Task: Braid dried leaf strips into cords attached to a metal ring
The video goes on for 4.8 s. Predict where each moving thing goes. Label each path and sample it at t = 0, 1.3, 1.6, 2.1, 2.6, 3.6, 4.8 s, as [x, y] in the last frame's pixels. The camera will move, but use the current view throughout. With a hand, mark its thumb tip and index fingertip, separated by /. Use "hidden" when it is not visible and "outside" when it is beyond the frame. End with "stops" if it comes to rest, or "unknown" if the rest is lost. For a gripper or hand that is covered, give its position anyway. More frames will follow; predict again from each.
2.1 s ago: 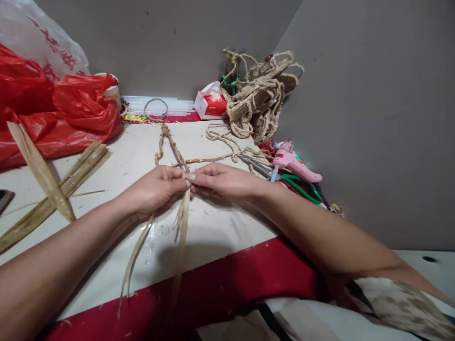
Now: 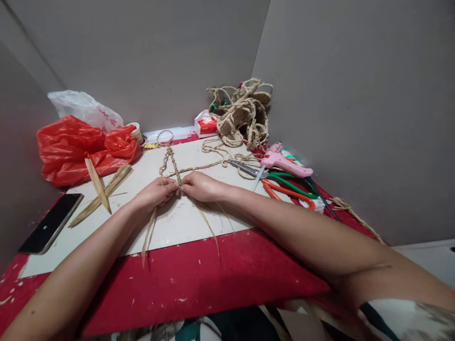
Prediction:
left hand: [183, 186]/[178, 194] [181, 184]/[176, 189] [183, 186]/[181, 194] [174, 190]/[172, 199] [185, 212]/[180, 223] [180, 189]/[177, 197] [180, 190]/[181, 198]
right hand: [183, 189]/[183, 197] [180, 170]/[185, 183] [174, 184]/[186, 195] [179, 186]/[179, 193] [179, 190]/[179, 192] [186, 189]/[189, 195] [174, 187]/[186, 197]

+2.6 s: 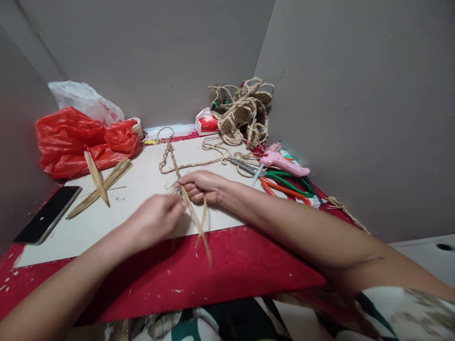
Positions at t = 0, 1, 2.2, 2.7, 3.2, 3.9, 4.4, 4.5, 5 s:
left hand: [184, 204]/[179, 215] [180, 183]/[176, 191] [179, 184]/[181, 192] [174, 189]/[173, 198] [168, 173]/[169, 179] [181, 182]/[178, 193] [177, 184]/[170, 193] [178, 184]/[177, 193] [180, 185]/[179, 190]
right hand: [179, 184]/[179, 186] [185, 183]/[188, 190] [173, 181]/[186, 191] [176, 184]/[178, 191] [177, 184]/[178, 187] [183, 187]/[183, 195] [179, 200]/[180, 206] [178, 209]/[181, 213] [173, 181]/[184, 191]

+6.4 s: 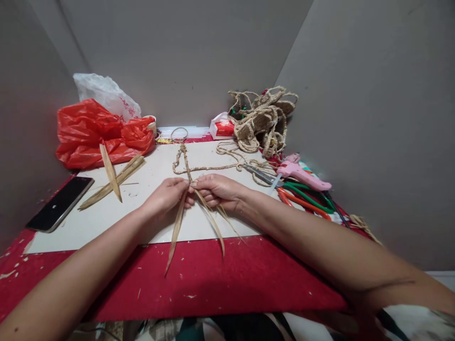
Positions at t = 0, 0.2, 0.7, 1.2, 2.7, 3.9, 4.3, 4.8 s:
braided leaf cord with loose ends: [190, 177] [191, 177] [191, 179] [189, 180] [171, 164] [178, 175] stops
wide dried leaf strip: [111, 172] [111, 172] [111, 172] [111, 172] [202, 218] [203, 246] [200, 249] [201, 250]
left hand: [188, 180]/[190, 187] [193, 185]/[193, 195] [193, 188]/[192, 196] [190, 188]/[188, 196] [190, 191]/[191, 195] [183, 180]/[185, 186] [185, 181]/[187, 187] [182, 178]/[182, 186]
right hand: [192, 187]/[194, 192] [192, 189]/[194, 195] [194, 194]/[200, 201] [216, 180]/[217, 187] [170, 199]/[179, 194] [179, 215]/[184, 218] [183, 205]/[189, 206] [185, 209]/[194, 202]

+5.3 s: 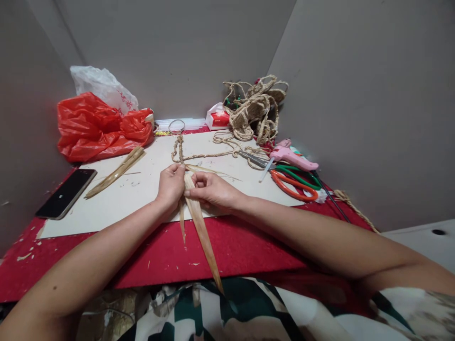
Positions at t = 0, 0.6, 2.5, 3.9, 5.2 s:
braided leaf cord with loose ends: [181, 160] [183, 161] [185, 162] [191, 160] [192, 164]
wide dried leaf strip: [202, 230] [198, 230] [208, 241] [201, 230] [202, 235]
left hand: [185, 165]/[187, 173] [186, 165]/[188, 174] [189, 167]/[189, 175] [195, 170]/[194, 178] [198, 174]/[194, 180]

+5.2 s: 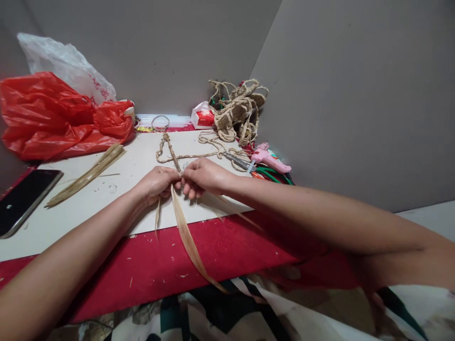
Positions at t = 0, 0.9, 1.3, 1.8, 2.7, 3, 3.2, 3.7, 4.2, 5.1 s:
wide dried leaf strip: [191, 246] [192, 247] [196, 237] [198, 245] [202, 261] [142, 245] [100, 234] stops
right hand: [184, 178]/[182, 186] [182, 186]/[185, 188] [181, 165]/[184, 173] [175, 169]/[189, 180] [179, 178]/[183, 180] [181, 178]/[182, 181] [180, 177]/[182, 179] [183, 178]/[186, 184] [186, 182]/[191, 190] [184, 179]/[196, 192]

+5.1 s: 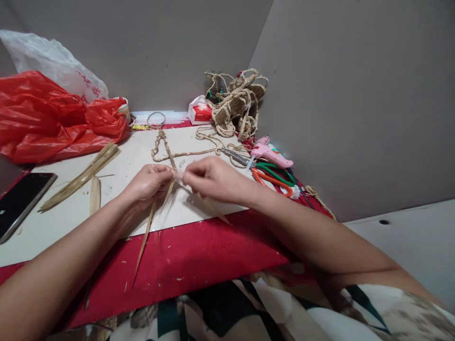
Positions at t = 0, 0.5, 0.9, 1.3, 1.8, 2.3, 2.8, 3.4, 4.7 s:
wide dried leaf strip: [92, 237] [92, 237] [92, 237] [92, 237] [92, 237] [92, 237] [92, 237] [92, 237] [73, 227]
left hand: [181, 175]/[170, 181] [179, 177]/[175, 183] [175, 187]/[181, 192] [176, 191]/[179, 186] [175, 177]/[170, 186] [178, 180]/[170, 186] [179, 177]/[167, 186] [182, 182]/[176, 190] [106, 190]/[101, 188]
right hand: [177, 180]/[190, 193] [174, 175]/[187, 182] [173, 180]/[182, 188] [174, 183]/[180, 186] [176, 182]/[177, 188] [180, 183]/[184, 191] [180, 197]/[187, 207] [170, 177]/[185, 188] [172, 176]/[180, 186]

